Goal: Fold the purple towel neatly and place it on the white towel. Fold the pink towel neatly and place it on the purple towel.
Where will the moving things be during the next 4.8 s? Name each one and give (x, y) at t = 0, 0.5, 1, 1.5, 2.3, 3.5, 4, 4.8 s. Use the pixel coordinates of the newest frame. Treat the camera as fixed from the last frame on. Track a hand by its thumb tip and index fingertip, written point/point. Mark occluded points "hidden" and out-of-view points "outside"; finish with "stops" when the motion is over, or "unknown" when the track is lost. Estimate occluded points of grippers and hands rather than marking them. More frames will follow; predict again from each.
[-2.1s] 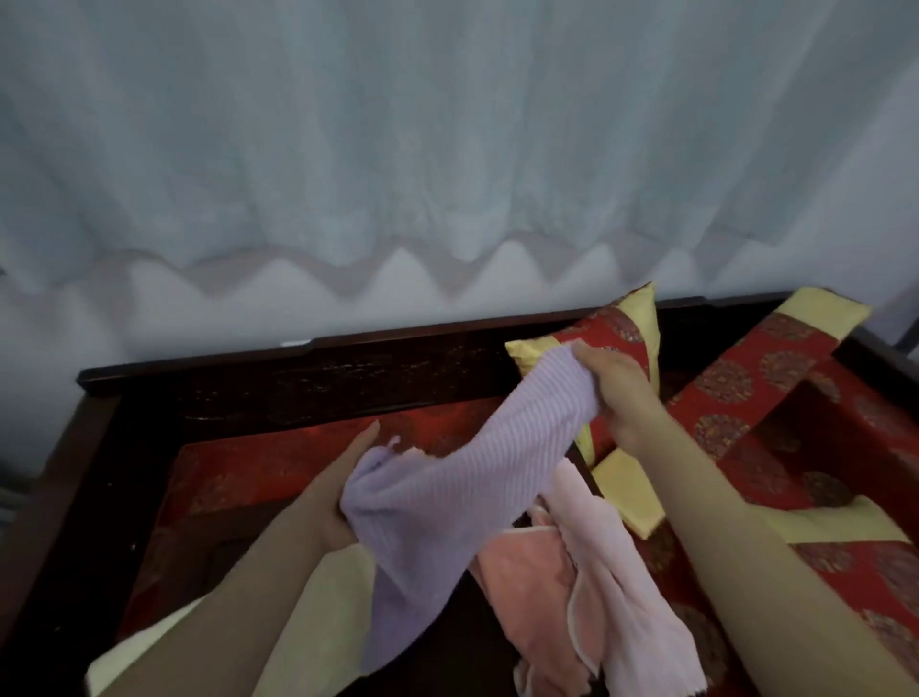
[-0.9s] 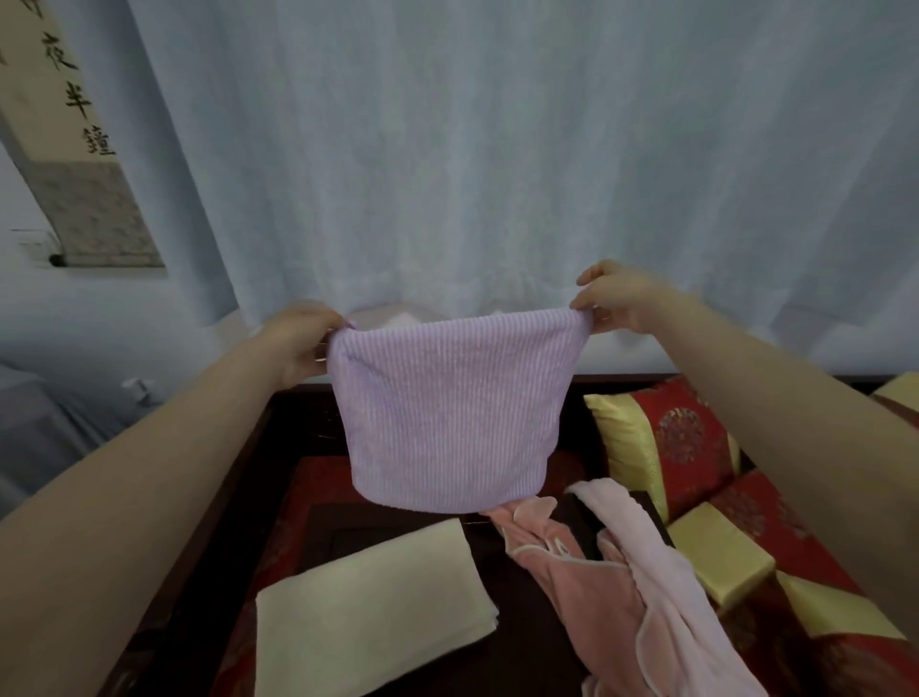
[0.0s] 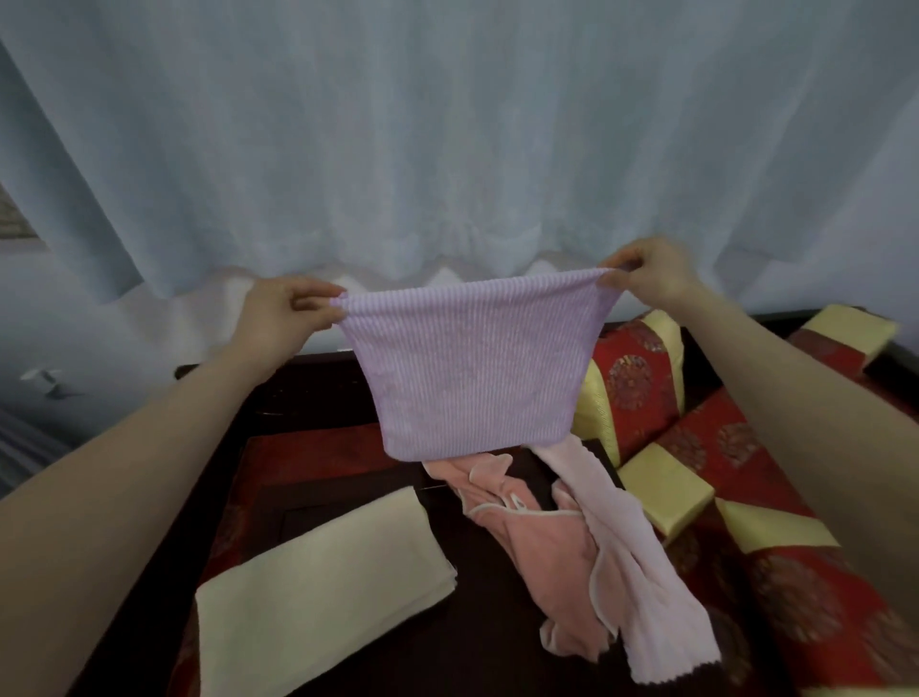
purple ribbed towel: (474, 365) (574, 487) (560, 551) (553, 547) (551, 506) (400, 541) stops
light pink scalloped towel: (636, 560) (636, 560) (636, 560) (636, 560) (636, 560) (605, 515) (607, 510) (581, 449)
left hand: (345, 311)/(346, 292) (437, 489)/(439, 486) (465, 492)/(464, 498) (462, 508)/(461, 520) (476, 472)/(459, 461) (474, 480)/(476, 470) (579, 476)/(580, 495) (587, 436)/(564, 409)
right hand: (602, 279)/(603, 269) (729, 501)/(733, 499) (654, 526)/(656, 525) (617, 490)/(620, 475) (623, 482)/(639, 488) (590, 494)/(595, 495) (615, 507)/(627, 512) (596, 412)/(606, 418)

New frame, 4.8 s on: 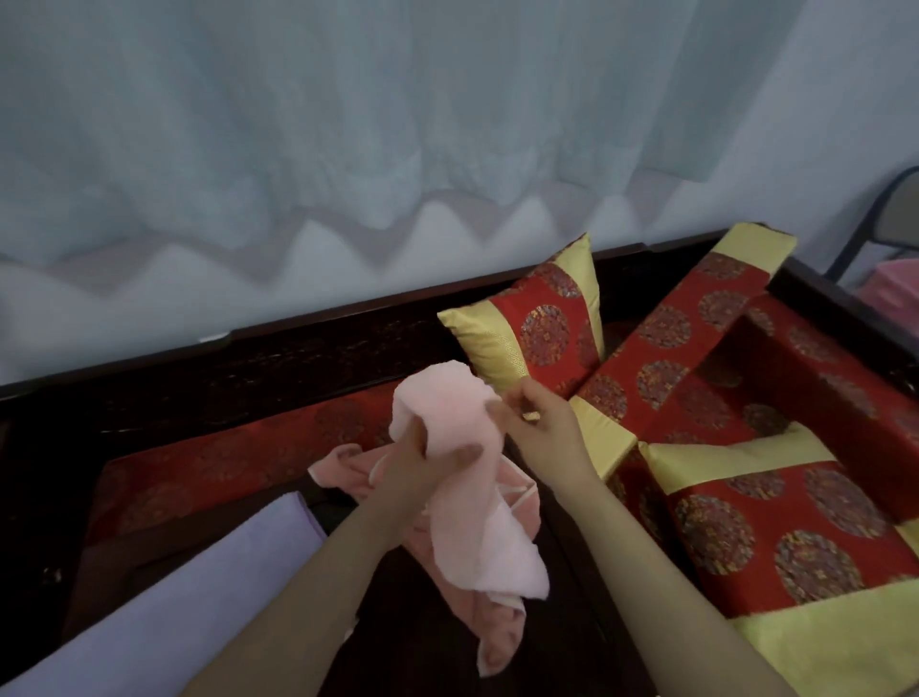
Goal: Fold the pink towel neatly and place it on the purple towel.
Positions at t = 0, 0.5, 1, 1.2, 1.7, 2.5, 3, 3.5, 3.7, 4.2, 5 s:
light pink scalloped towel: (462, 474) (510, 363) (512, 369) (524, 378) (488, 358) (520, 332) (486, 385) (473, 477) (475, 497) (472, 506) (486, 516)
left hand: (478, 442)/(452, 405) (331, 298)/(328, 287) (373, 319)/(396, 265) (382, 303)/(384, 265) (363, 294)/(369, 257) (339, 255)/(352, 250) (335, 270)/(334, 254) (374, 442)/(382, 431) (385, 517)/(401, 499) (413, 483)/(394, 483) (400, 534)/(386, 532)
right hand: (489, 406)/(499, 415) (651, 224)/(656, 240) (704, 254)/(703, 254) (690, 272)/(677, 248) (629, 325)/(642, 317) (738, 249)/(743, 248) (706, 249)/(682, 257) (592, 402)/(583, 407) (588, 456)/(581, 465) (546, 464)/(557, 478) (576, 479)/(591, 496)

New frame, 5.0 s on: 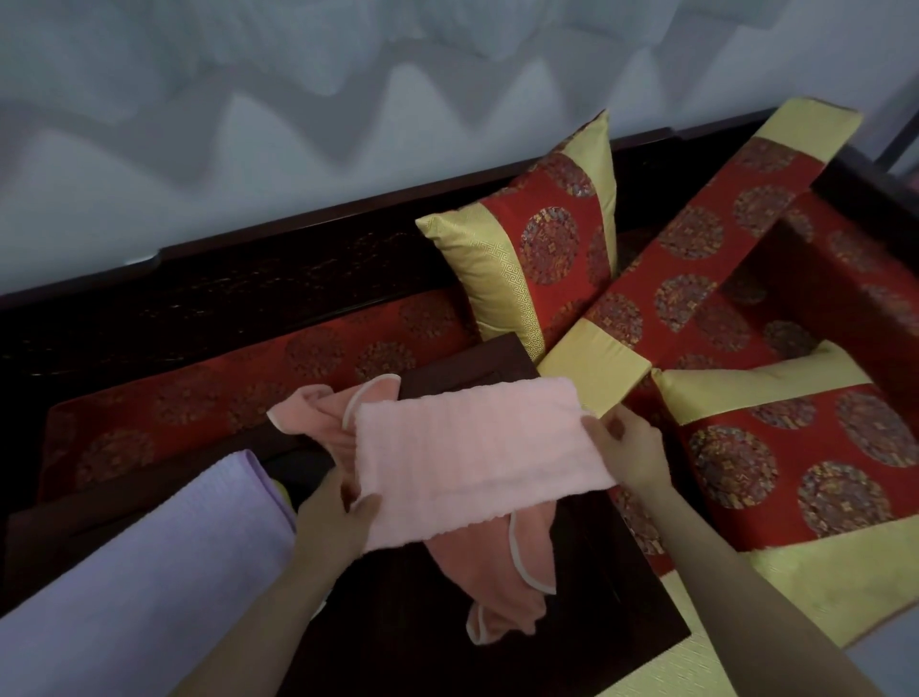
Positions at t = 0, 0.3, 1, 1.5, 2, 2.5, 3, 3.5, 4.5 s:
light pink scalloped towel: (481, 460) (481, 460) (432, 426) (118, 637) (132, 629) (113, 650) stops
salmon towel with white trim: (491, 560) (491, 560) (491, 560) (491, 560) (409, 533) (424, 526) (418, 543) (422, 538) (381, 411)
left hand: (377, 493)/(361, 491) (411, 461)/(344, 458) (257, 455)/(251, 445) outside outside (426, 478)/(426, 503) (387, 585)/(386, 580) (361, 468)/(377, 467) outside
right hand: (587, 420)/(604, 439) (555, 422)/(577, 415) (527, 355)/(547, 324) (205, 532)/(191, 495) (385, 484)/(394, 441) (473, 600)/(475, 588) (439, 520)/(440, 506) (477, 432)/(473, 435) (637, 139)/(640, 118)

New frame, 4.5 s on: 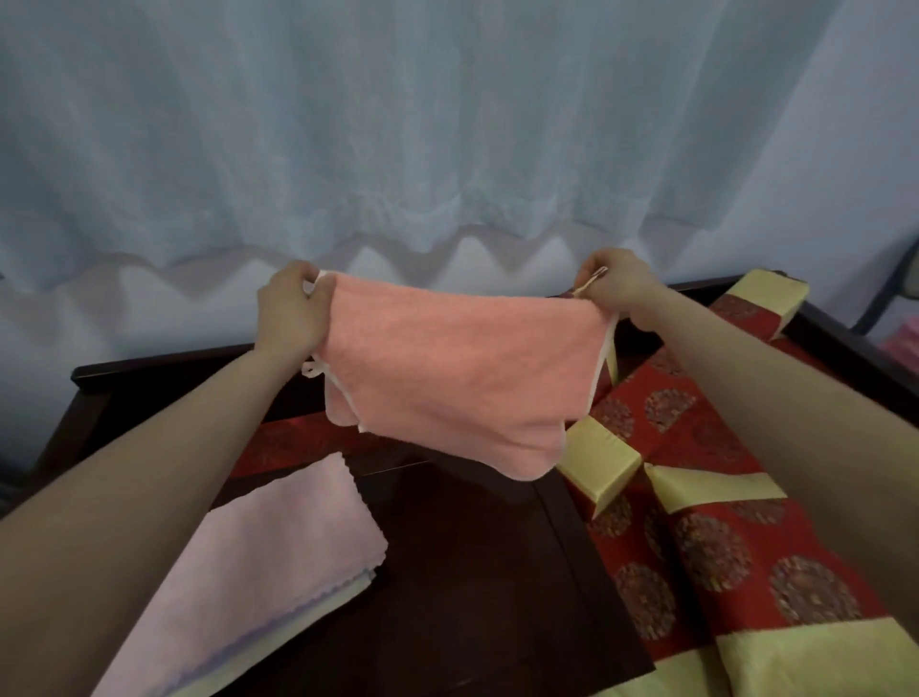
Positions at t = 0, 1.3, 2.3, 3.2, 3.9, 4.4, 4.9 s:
salmon towel with white trim: (459, 366) (483, 361) (495, 559) (489, 535) (477, 535) (492, 477) (497, 402)
left hand: (325, 271)/(319, 284) (386, 279)/(380, 289) (432, 505)/(439, 500) (425, 478)/(430, 477) (412, 452)/(408, 462) (429, 425)/(447, 422) (406, 402)/(440, 393)
right hand: (580, 295)/(578, 286) (583, 288)/(587, 291) (554, 493)/(550, 494) (548, 473)/(549, 469) (551, 462)/(553, 462) (560, 394)/(559, 395) (582, 378)/(583, 385)

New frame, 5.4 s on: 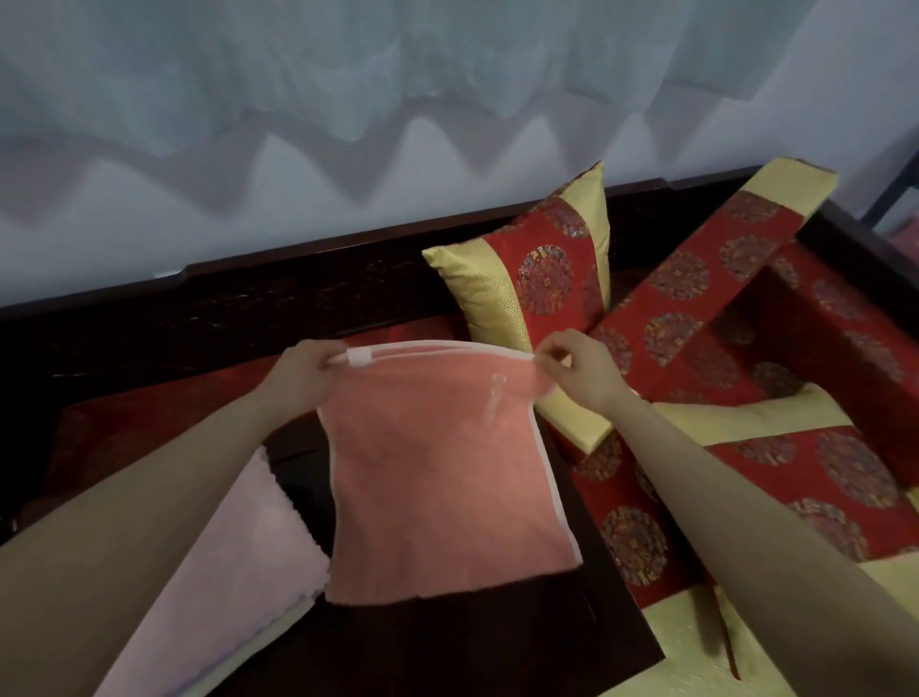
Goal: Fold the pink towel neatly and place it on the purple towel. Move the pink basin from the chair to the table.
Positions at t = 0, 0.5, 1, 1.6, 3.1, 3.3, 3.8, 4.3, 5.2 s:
salmon towel with white trim: (445, 474) (449, 490) (450, 509) (451, 512) (466, 550) (478, 512) (133, 608) (82, 666) hidden
left hand: (339, 370)/(362, 366) (320, 482)/(347, 486) (366, 452)/(334, 441) (408, 543)/(406, 497) (409, 513)/(354, 510) (399, 482)/(372, 471) outside outside outside
right hand: (540, 361)/(539, 366) (547, 479)/(545, 480) (541, 465)/(563, 466) (503, 539)/(512, 508) (540, 531)/(557, 532) (555, 485)/(561, 489) (290, 476)/(306, 474) (183, 628)/(183, 548) outside

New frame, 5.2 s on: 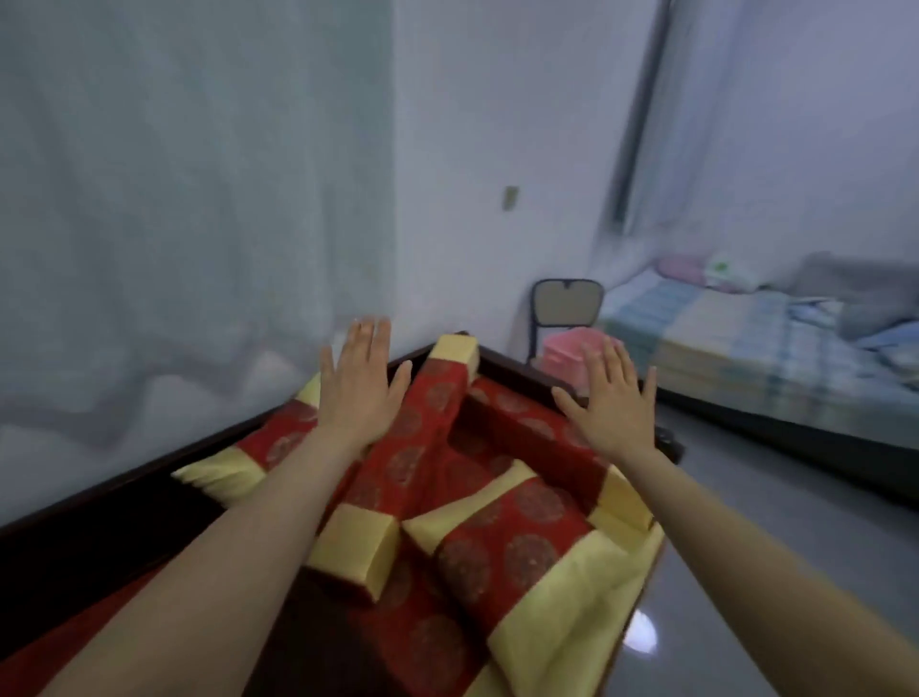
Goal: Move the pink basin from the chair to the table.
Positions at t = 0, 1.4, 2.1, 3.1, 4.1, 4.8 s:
pink plastic basin: (572, 355) (572, 355) (572, 355) (583, 362) (668, 380) (852, 544)
left hand: (405, 362)/(381, 321) (705, 332)/(686, 320) (616, 316)/(600, 314) (565, 344)/(562, 349) (752, 359)/(749, 380) outside
right hand: (558, 386)/(589, 347) (760, 343)/(762, 329) (662, 311)/(659, 303) (599, 328)/(604, 331) (637, 326)/(635, 332) (790, 463)/(784, 464)

